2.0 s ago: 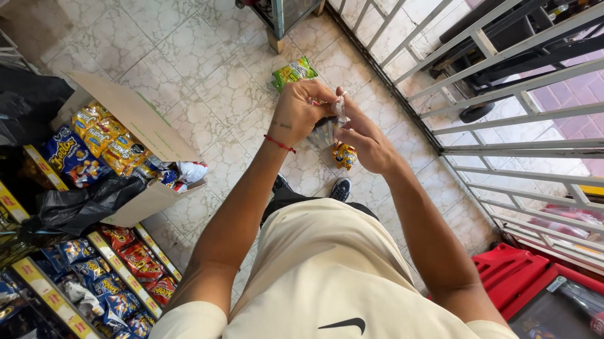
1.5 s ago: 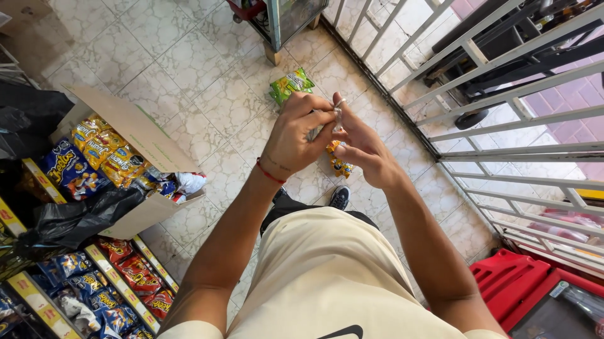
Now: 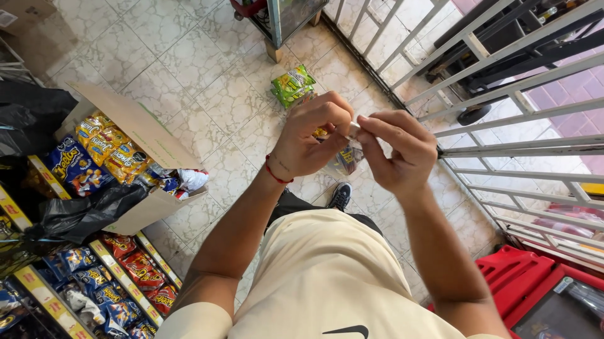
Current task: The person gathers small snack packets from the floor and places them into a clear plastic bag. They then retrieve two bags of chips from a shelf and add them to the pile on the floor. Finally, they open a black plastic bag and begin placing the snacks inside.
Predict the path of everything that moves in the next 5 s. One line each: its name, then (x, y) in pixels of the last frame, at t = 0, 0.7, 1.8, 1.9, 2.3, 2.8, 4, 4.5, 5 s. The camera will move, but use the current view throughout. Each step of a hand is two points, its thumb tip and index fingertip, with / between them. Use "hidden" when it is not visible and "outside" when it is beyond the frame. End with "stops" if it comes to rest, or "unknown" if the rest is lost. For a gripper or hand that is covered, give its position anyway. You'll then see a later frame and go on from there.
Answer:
clear plastic bag of small dark packets: (345, 155) (360, 143) (370, 150) (371, 152) (359, 155) (331, 153) (302, 140) stops
left hand: (353, 128)/(351, 136) (365, 128)/(354, 131) (374, 138)/(359, 115) (378, 141)/(373, 111) (370, 147)/(375, 113) (333, 151)/(332, 133) (224, 123)/(221, 109) (148, 38)/(145, 21) outside
right hand: (361, 126)/(360, 123) (382, 115)/(375, 111) (394, 111)/(391, 101) (398, 108)/(396, 100) (420, 98)/(423, 89) (343, 142)/(342, 137) (311, 100)/(313, 97) outside outside

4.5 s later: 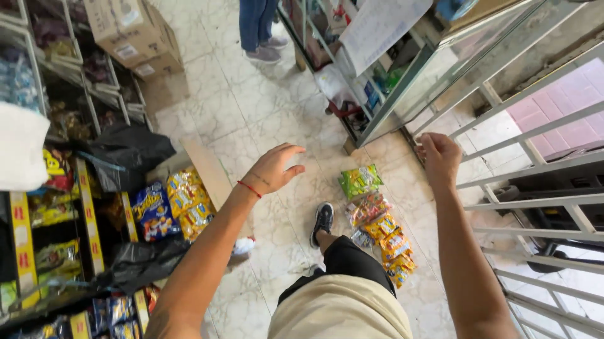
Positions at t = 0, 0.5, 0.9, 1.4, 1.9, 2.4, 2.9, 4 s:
handwritten order sheet: (382, 28) (382, 7) (374, 20) (376, 20) (377, 18) (381, 14) hidden hidden
left hand: (304, 168)/(304, 151) (314, 82)/(313, 73) (337, 41)/(335, 47) (334, 50)/(337, 51) (318, 47)/(324, 43) (202, 106)/(201, 99) outside outside
right hand: (424, 136)/(422, 136) (372, 50)/(380, 54) (367, 59)/(368, 64) (367, 77)/(369, 79) (350, 89)/(352, 93) (289, 72)/(288, 72) (131, 179)/(132, 177) outside

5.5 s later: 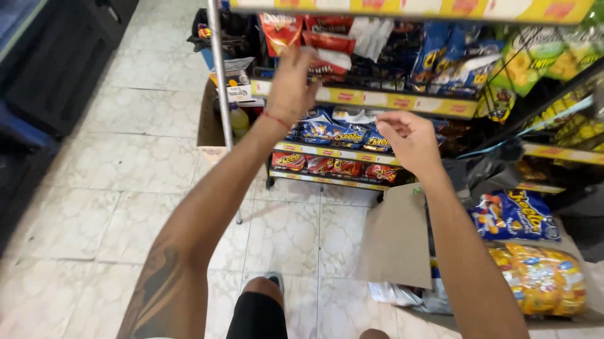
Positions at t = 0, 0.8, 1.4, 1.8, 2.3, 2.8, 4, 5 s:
red Doritos bag: (326, 64) (370, 121) (369, 148) (345, 172) (404, 204) (454, 235) outside hidden
red Doritos bag: (329, 41) (329, 41) (345, 41) (356, 142) (406, 165) (458, 192) outside hidden
red Doritos bag: hidden (298, 108) (298, 108) (298, 108) (298, 108) (346, 117) outside hidden
left hand: (319, 80)/(320, 61) (360, 124)/(360, 114) (332, 37)/(331, 38) (355, 144)/(354, 132) (342, 81)/(331, 70) (334, 42)/(345, 24) outside (385, 224)/(385, 217)
right hand: (381, 125)/(377, 120) (352, 129)/(376, 110) (361, 161)/(379, 137) (333, 183)/(341, 163) (389, 207)/(407, 189) (439, 236)/(470, 210) outside (483, 274)/(497, 267)

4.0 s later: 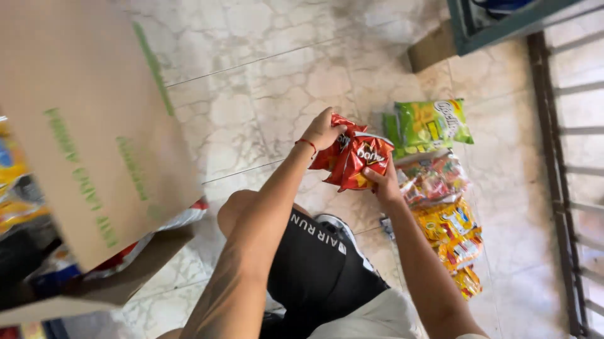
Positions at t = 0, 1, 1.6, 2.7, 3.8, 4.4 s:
red Doritos bag: (363, 160) hidden hidden hidden hidden (308, 285)
red Doritos bag: hidden hidden outside outside outside (177, 141)
red Doritos bag: hidden hidden hidden hidden outside (111, 142)
left hand: (348, 127)/(337, 121) outside outside unknown
right hand: (361, 168)/(376, 148) outside outside outside outside (175, 178)/(135, 143)

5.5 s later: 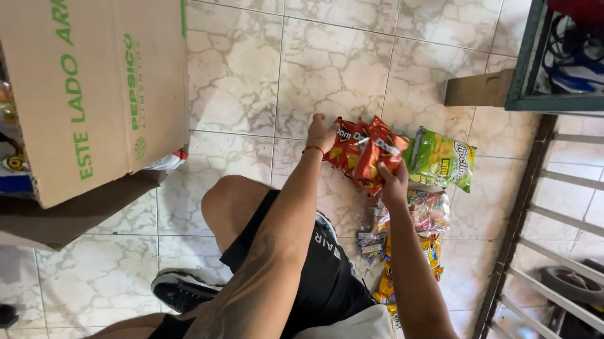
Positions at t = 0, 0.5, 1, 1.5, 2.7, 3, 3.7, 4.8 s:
red Doritos bag: (379, 157) (374, 143) (383, 168) (383, 168) hidden hidden hidden hidden
left hand: (340, 124)/(325, 119) (346, 137)/(334, 125) outside/(279, 278) unknown
right hand: (376, 163)/(385, 157) (368, 155)/(394, 147) outside unknown

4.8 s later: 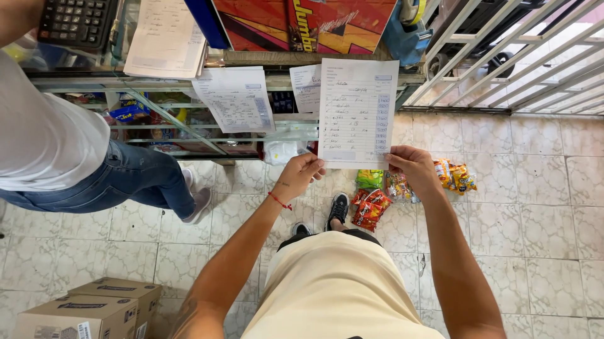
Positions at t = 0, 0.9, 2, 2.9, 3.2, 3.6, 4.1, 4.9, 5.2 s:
left hand: (322, 162)/(323, 167) (329, 165)/(326, 172) (323, 165)/(322, 173) (323, 164)/(321, 172) (322, 164)/(321, 171) (320, 163)/(319, 171) (321, 164)/(320, 171) (322, 162)/(321, 169) (322, 174)/(320, 182)
right hand: (387, 157)/(385, 151) (398, 158)/(397, 154) (388, 159)/(389, 155) (387, 159)/(387, 155) (387, 159)/(386, 156) (385, 159)/(385, 156) (386, 159)/(386, 156) (387, 167)/(388, 163) (427, 189)/(429, 185)

